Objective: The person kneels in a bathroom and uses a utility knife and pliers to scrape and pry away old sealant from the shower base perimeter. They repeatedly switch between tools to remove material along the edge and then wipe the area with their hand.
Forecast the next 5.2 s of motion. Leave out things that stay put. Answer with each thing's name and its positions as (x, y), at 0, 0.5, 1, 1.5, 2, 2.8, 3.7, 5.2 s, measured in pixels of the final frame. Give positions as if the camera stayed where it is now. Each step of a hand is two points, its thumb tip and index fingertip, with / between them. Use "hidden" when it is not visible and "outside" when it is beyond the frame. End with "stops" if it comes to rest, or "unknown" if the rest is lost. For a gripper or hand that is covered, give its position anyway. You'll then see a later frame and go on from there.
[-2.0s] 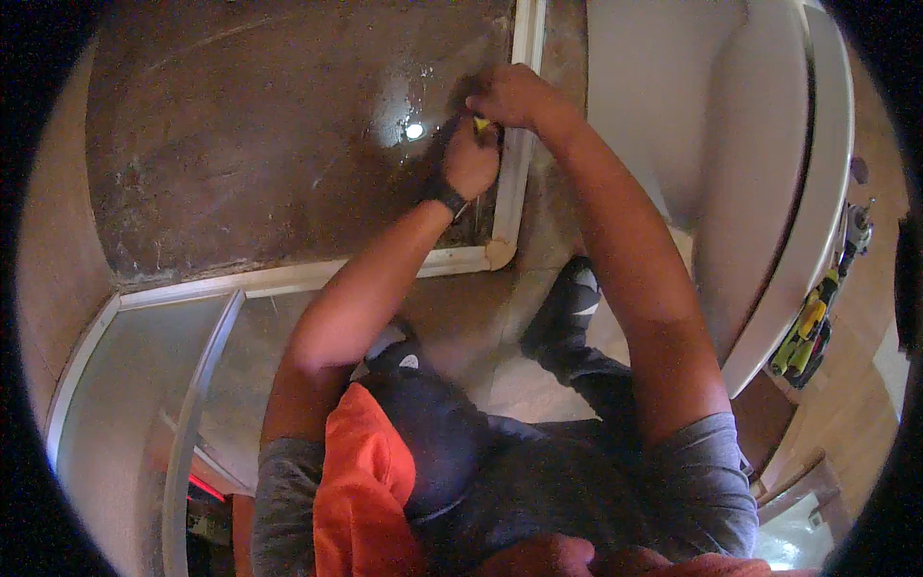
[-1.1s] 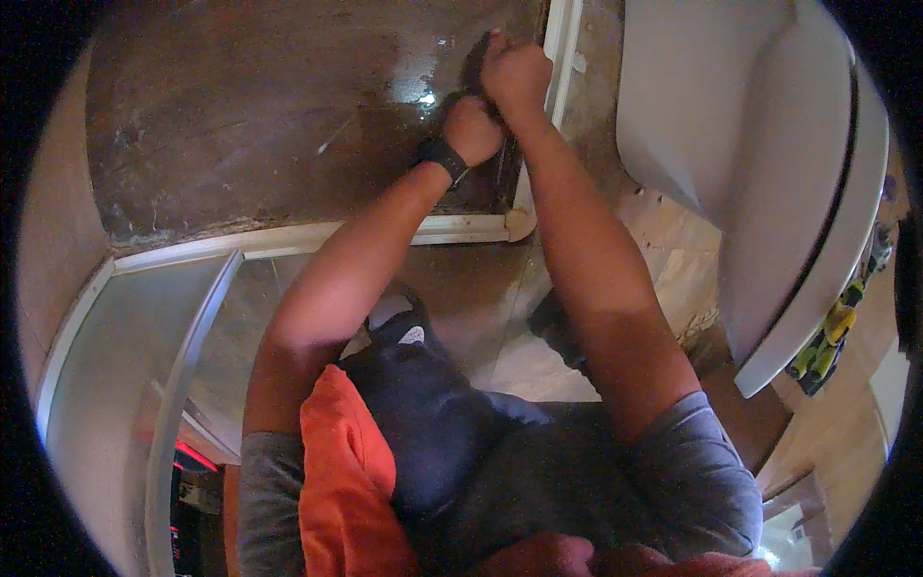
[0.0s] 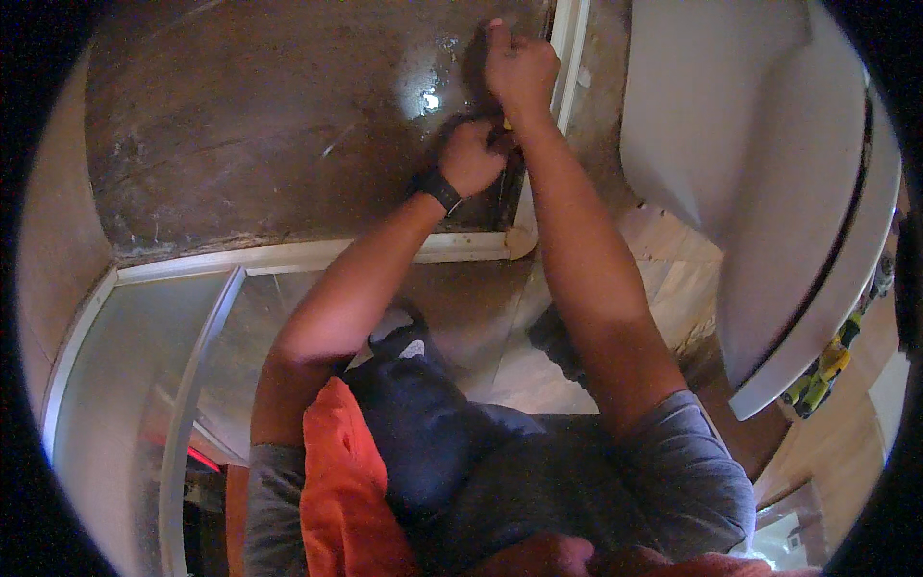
yellow and black screwdriver: (506, 133) (510, 121) (510, 123) (506, 132) (507, 123) (510, 132) (496, 130) (322, 111)
left hand: (512, 136)/(501, 132) (522, 130)/(520, 131) (523, 132)/(514, 129) (518, 138)/(508, 130) (515, 133)/(509, 132) (517, 138)/(508, 128) (512, 138)/(502, 140) (399, 170)/(386, 154)
right hand: (488, 21)/(503, 50) (495, 34)/(498, 59) (490, 37)/(493, 62) (465, 40)/(490, 58) (486, 36)/(489, 70) (471, 40)/(485, 61) (489, 38)/(495, 49) unknown

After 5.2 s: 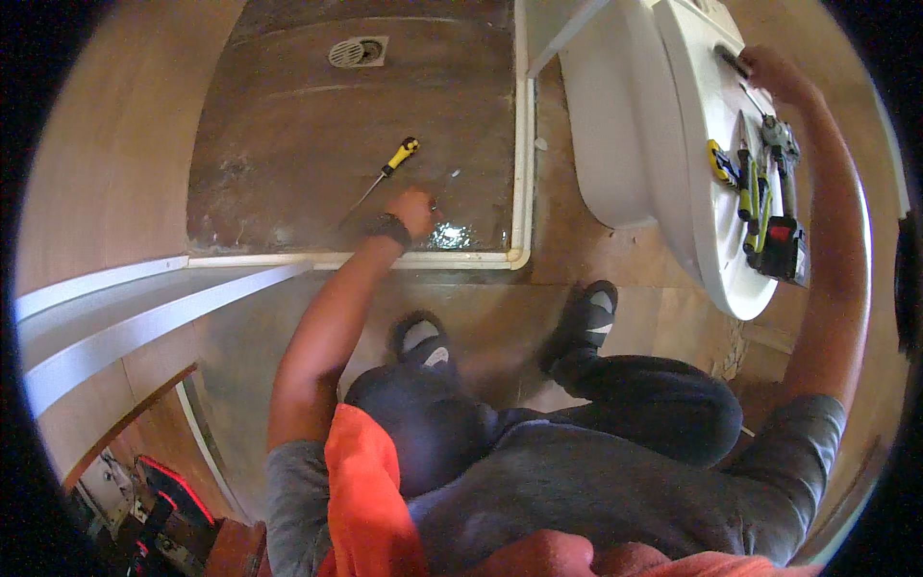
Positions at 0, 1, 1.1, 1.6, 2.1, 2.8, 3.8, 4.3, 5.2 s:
black-handled scraping tool: (736, 63) (444, 149) (465, 144) (487, 187) (484, 192) (461, 201) (438, 217) (425, 228) (428, 226)
left hand: (436, 212)/(428, 205) (502, 280)/(496, 261) (504, 282)/(500, 262) (506, 286)/(498, 263) (503, 284)/(495, 262) (505, 281)/(492, 258) (512, 282)/(469, 251) (511, 280)/(467, 249) (501, 273)/(468, 250)
right hand: (756, 73)/(747, 57) (453, 168)/(428, 126) (464, 168)/(447, 127) (483, 209)/(480, 171) (481, 209)/(477, 176) (460, 221)/(452, 193) (422, 223)/(423, 223) (409, 229)/(417, 240) (415, 229)/(429, 226)

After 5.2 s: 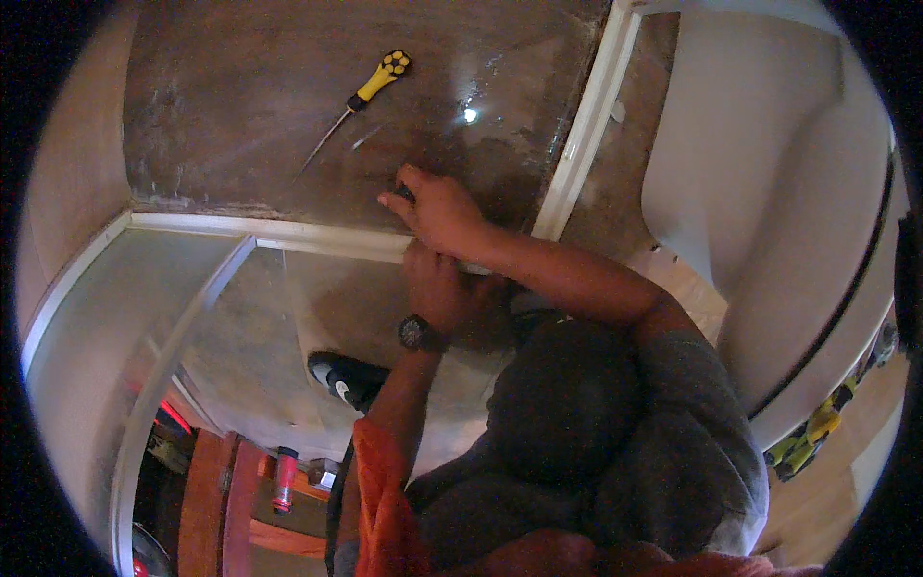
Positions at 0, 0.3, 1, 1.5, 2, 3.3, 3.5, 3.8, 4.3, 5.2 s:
black-handled scraping tool: (404, 192) (406, 199) (393, 202) (392, 207) (421, 185) (476, 132) (479, 156) (506, 157) (512, 163) (508, 183)
left hand: (491, 274)/(454, 234) (406, 245)/(386, 227) (400, 198)/(394, 181) (413, 207)/(390, 181) (442, 232)/(413, 197) (508, 285)/(502, 252) (511, 284)/(502, 250) (544, 269)/(527, 237) (553, 262)/(531, 242) (548, 260)/(523, 236)
right hand: (383, 199)/(407, 190) (389, 210)/(406, 194) (396, 219)/(391, 212) (387, 229)/(380, 222) (393, 185)/(410, 192) (440, 121)/(454, 144) (447, 137)/(455, 158) (466, 99)/(478, 128) (478, 110)/(493, 129) (469, 133)/(480, 147)

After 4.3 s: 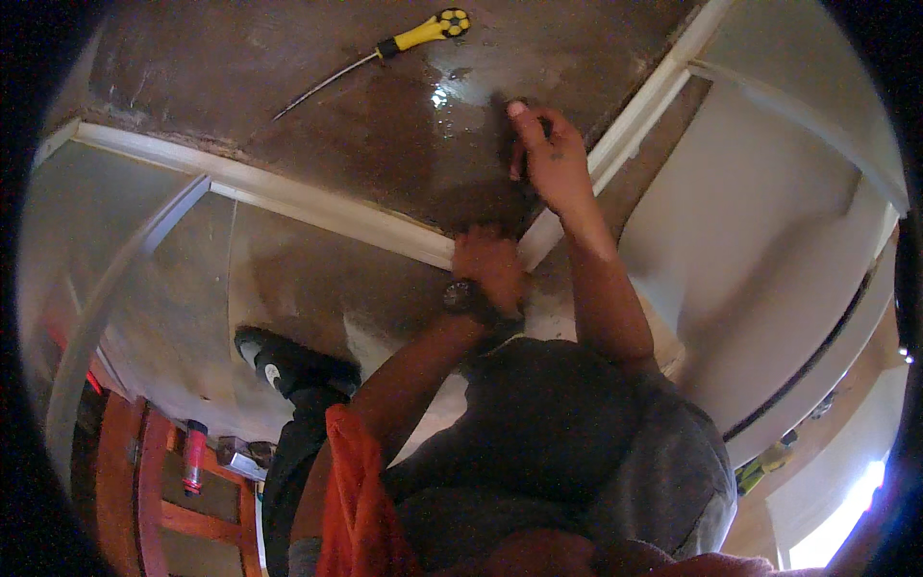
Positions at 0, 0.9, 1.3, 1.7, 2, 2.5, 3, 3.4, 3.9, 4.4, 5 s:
black-handled scraping tool: (528, 170) (515, 189) (521, 185) (516, 182) (519, 181) (524, 171) (522, 170) (510, 162) (503, 171) (516, 166) (524, 159)
left hand: (525, 276)/(506, 250) (519, 272)/(498, 242) (518, 269)/(495, 239) (524, 268)/(498, 236) (520, 266)/(493, 237) (522, 264)/(497, 233) (524, 265)/(496, 228) (522, 272)/(497, 242) (527, 273)/(503, 244) (525, 265)/(506, 232) (535, 178)/(505, 163)
right hand: (515, 105)/(517, 128) (496, 125)/(496, 142) (498, 116)/(502, 143) (495, 116)/(494, 136) (501, 111)/(499, 132) (532, 106)/(522, 122) (524, 108)/(516, 135) (481, 110)/(492, 140) (461, 111)/(479, 138) (488, 99)/(494, 140) (502, 91)/(505, 126)

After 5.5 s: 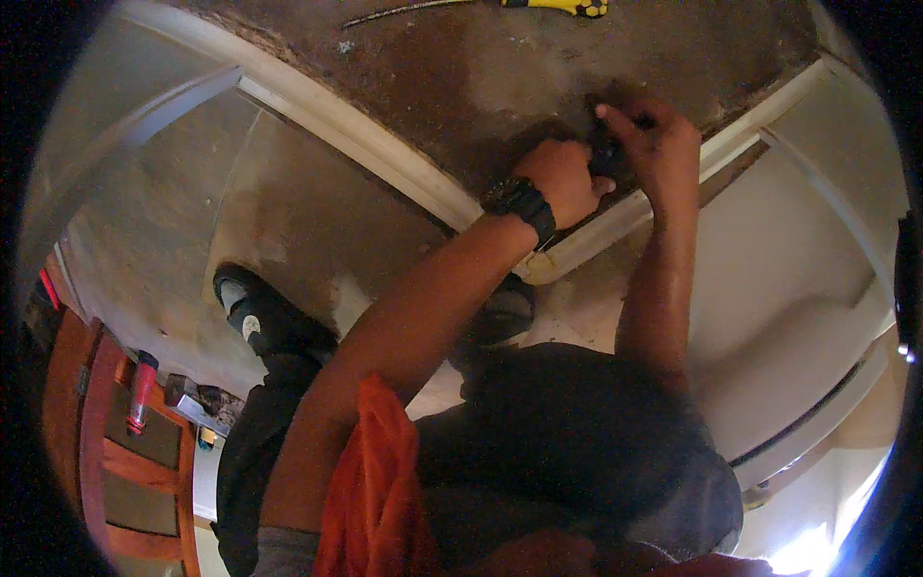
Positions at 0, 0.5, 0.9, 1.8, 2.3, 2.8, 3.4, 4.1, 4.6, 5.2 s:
black-handled scraping tool: (604, 156) (629, 155) (565, 146) (598, 118) (572, 138) (582, 96) (599, 127) (599, 144) (612, 144) (612, 145)
green and black long-nose pliers: hidden hidden hidden (707, 434) (707, 434) (727, 418) (755, 543) (641, 125) (663, 107) (676, 119)
left hand: (609, 186)/(581, 171) (635, 176)/(608, 157) (567, 154)/(541, 127) (608, 134)/(580, 94) (596, 139)/(570, 119) (603, 142)/(588, 107) (612, 150)/(582, 122) (629, 174)/(591, 150) (627, 168)/(592, 144) (629, 170)/(589, 152)
right hand: (605, 111)/(624, 110) (621, 121)/(640, 134) (551, 22)/(560, 21) (887, 254)/(884, 227) (711, 521)/(705, 515) (728, 472)/(727, 465) outside/(757, 557) (683, 181)/(677, 149) (696, 156)/(694, 132) (702, 174)/(702, 156)

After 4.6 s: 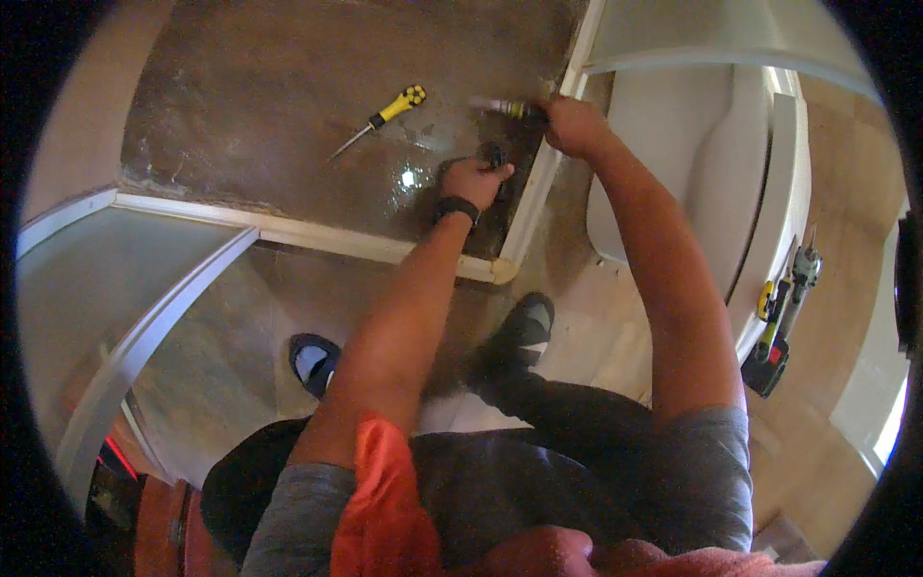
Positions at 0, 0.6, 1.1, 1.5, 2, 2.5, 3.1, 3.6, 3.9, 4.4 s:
black-handled scraping tool: (495, 162) (495, 162) (500, 164) (507, 162) (510, 167) (479, 170) (490, 170) (491, 169) (489, 169) (522, 173)
green and black long-nose pliers: (521, 110) (535, 110) (545, 124) (537, 132) (548, 102) (540, 96) (539, 110) (516, 122) (522, 134) (544, 148)
left hand: (511, 169)/(486, 171) (513, 170)/(487, 178) (516, 167)/(490, 174) (515, 168)/(492, 178) (519, 175)/(494, 181) (497, 170)/(471, 171) (508, 161)/(504, 164) (510, 159)/(482, 162) (513, 169)/(482, 164) (540, 185)/(507, 179)
right hand: (548, 124)/(538, 111) (562, 132)/(555, 120) (572, 138)/(561, 124) (570, 143)/(560, 134) (567, 127)/(568, 117) (547, 125)/(554, 107) (541, 141)/(548, 122) (535, 146)/(533, 120) (540, 153)/(536, 125) (562, 169)/(561, 144)

